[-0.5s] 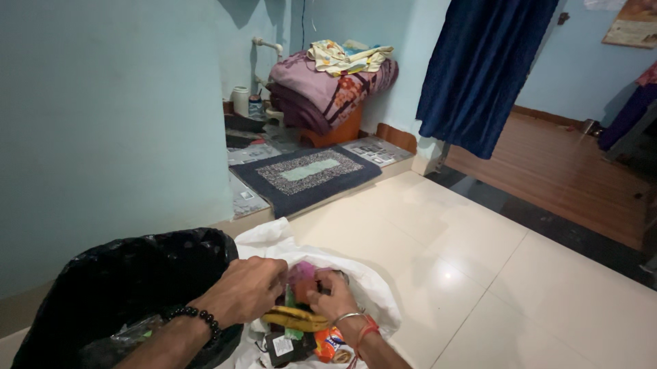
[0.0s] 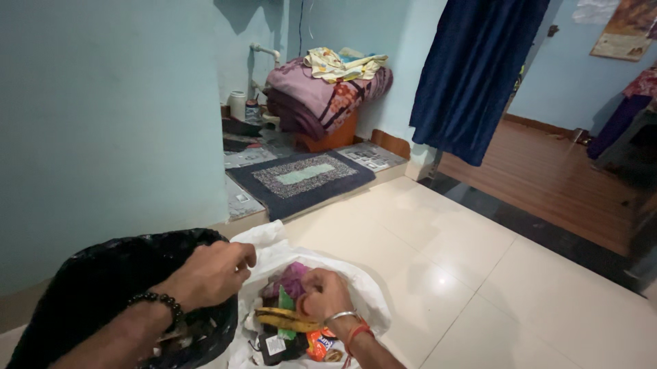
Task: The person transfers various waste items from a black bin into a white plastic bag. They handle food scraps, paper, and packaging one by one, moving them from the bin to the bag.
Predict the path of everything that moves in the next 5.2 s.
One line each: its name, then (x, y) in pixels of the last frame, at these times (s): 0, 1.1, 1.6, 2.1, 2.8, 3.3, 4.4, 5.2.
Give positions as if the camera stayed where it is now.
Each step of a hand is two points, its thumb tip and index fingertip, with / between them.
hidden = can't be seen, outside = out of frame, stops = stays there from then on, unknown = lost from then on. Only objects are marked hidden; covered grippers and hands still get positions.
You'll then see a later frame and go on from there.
small reddish-brown clay cup: (306, 305) (317, 354) (317, 354) hidden hidden hidden hidden hidden
flat wooden ice-cream spoon: hidden hidden hidden hidden hidden hidden (146, 271) (157, 243)
dark vegetable peel scraps: hidden hidden hidden hidden hidden hidden (128, 280) (124, 246)
left hand: (243, 272)/(247, 263) (226, 267)/(229, 263) (213, 254)/(216, 243) (104, 239)/(105, 232) (109, 286)/(117, 292) (114, 285)/(125, 287) (118, 261)/(116, 258) (108, 245)/(114, 245)
right hand: (311, 288)/(306, 282) (332, 308)/(326, 297) (289, 274)/(278, 269) (157, 224)/(147, 218) (177, 321)/(178, 313) (169, 335)/(174, 328) (127, 272)/(135, 273) (136, 240)/(143, 242)

